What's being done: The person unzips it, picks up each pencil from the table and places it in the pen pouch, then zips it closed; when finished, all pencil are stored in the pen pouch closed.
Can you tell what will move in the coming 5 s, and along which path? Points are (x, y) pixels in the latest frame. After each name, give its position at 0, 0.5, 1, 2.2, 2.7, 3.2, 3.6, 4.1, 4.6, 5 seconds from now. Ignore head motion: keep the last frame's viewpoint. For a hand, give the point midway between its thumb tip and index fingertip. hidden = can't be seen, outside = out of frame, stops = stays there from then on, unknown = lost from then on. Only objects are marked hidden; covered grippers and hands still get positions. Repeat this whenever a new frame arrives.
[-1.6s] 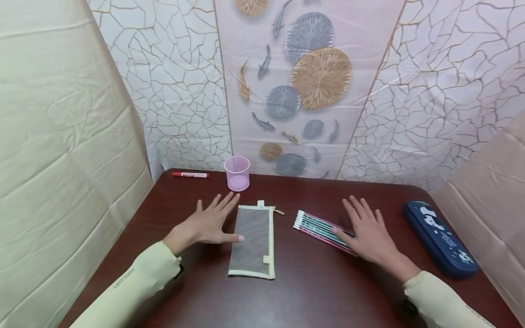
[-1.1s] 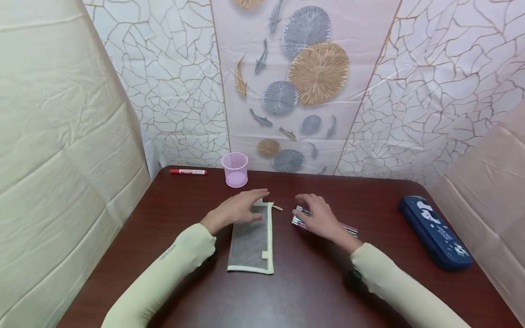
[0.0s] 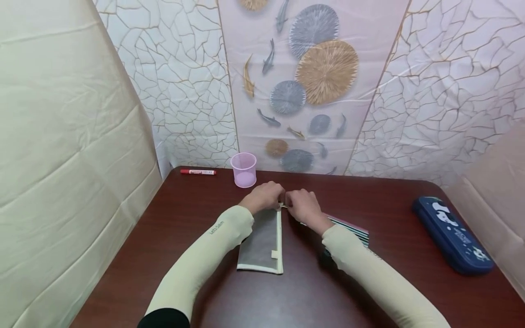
mesh zipper pen pouch: (262, 240) (264, 240) (278, 243) (269, 238) (263, 227) (268, 221) (279, 225) (273, 222) (273, 208) (285, 212)
left hand: (285, 204) (284, 205) (285, 199) (268, 190) (261, 179) (275, 178) (287, 181) (287, 174) (295, 199) (294, 211)
right hand: (293, 206) (296, 206) (294, 203) (311, 234) (320, 239) (310, 234) (302, 220) (296, 215) (296, 206) (292, 209)

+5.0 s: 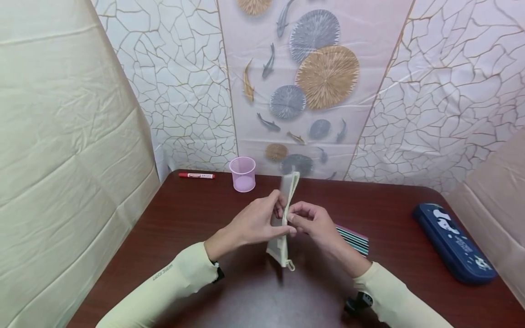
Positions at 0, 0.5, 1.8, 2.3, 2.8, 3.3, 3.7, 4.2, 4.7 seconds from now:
mesh zipper pen pouch: (284, 219) (292, 218) (285, 221) (282, 236) (289, 240) (276, 236) stops
left hand: (293, 217) (297, 214) (275, 210) (285, 217) (287, 221) (281, 219) stops
right hand: (291, 215) (297, 212) (306, 214) (296, 222) (303, 219) (337, 209) (345, 219) stops

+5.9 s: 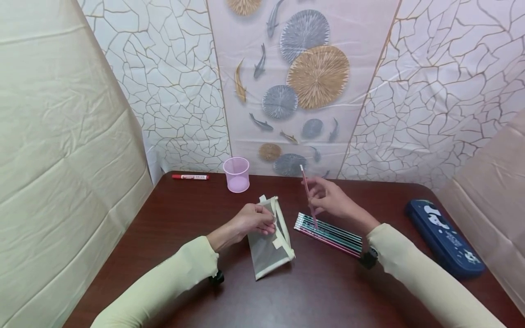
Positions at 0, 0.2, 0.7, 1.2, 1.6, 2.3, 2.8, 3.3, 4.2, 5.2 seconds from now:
mesh zipper pen pouch: (270, 238) (270, 238) (262, 239) (261, 237) (261, 236) (261, 236) (263, 237) (258, 235) (256, 235) (250, 233)
pink pencil: (309, 199) (300, 198) (285, 221) (284, 225) (279, 229) (273, 229) (275, 232) hidden hidden hidden
left hand: (279, 221) (279, 221) (279, 225) (278, 223) (279, 221) (278, 220) (280, 223) (275, 222) (270, 224) (266, 222)
right hand: (311, 192) (304, 193) (291, 211) (289, 223) (286, 225) (281, 225) (281, 226) (296, 223) (335, 220) (335, 218)

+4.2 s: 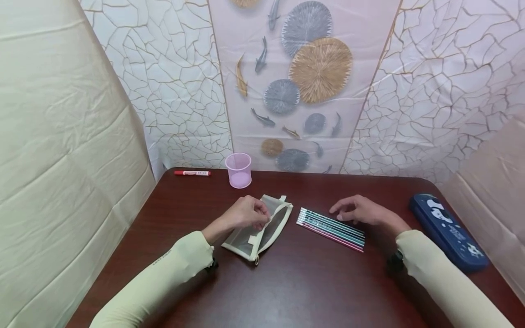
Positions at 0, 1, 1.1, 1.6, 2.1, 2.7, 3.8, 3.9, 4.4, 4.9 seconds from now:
black and white pencil: (332, 220) (336, 214) (337, 214) (327, 198) (302, 211) (281, 223) (274, 222) (275, 223) hidden hidden
right hand: (338, 215) (338, 213) (338, 211) (328, 193) (309, 203) (288, 218) (280, 219) (279, 218) (283, 215) (315, 197)

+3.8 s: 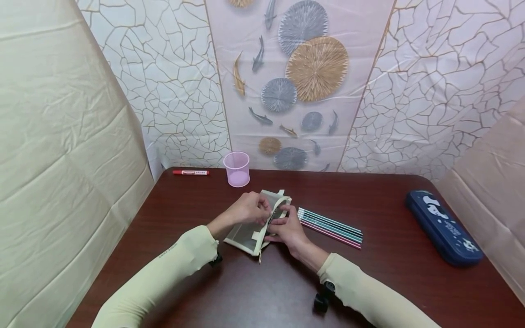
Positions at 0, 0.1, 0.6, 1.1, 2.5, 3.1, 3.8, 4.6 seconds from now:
teal pencil: (331, 220) (331, 220) (331, 220) (331, 220) (331, 220) (333, 215) (333, 209) (309, 218)
right hand: (278, 217) (278, 216) (282, 213) (313, 195) (327, 214) (329, 212) (329, 208) (309, 208)

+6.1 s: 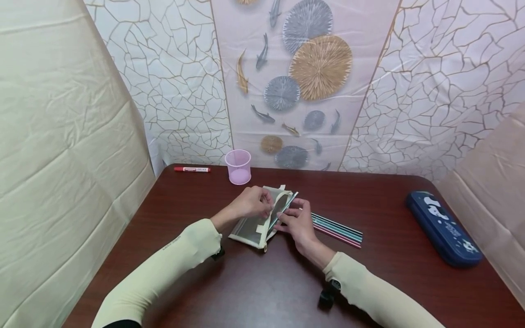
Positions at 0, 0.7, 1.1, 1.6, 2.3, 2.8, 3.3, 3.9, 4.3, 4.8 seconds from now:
black and white pencil: (331, 223) (331, 223) (331, 223) (331, 223) (331, 223) (331, 223) (334, 219) (335, 219) (333, 211) (316, 203)
right hand: (290, 207) (283, 209) (286, 208) (319, 189) (332, 205) (329, 213) (329, 213) (329, 213) (327, 208) (316, 193)

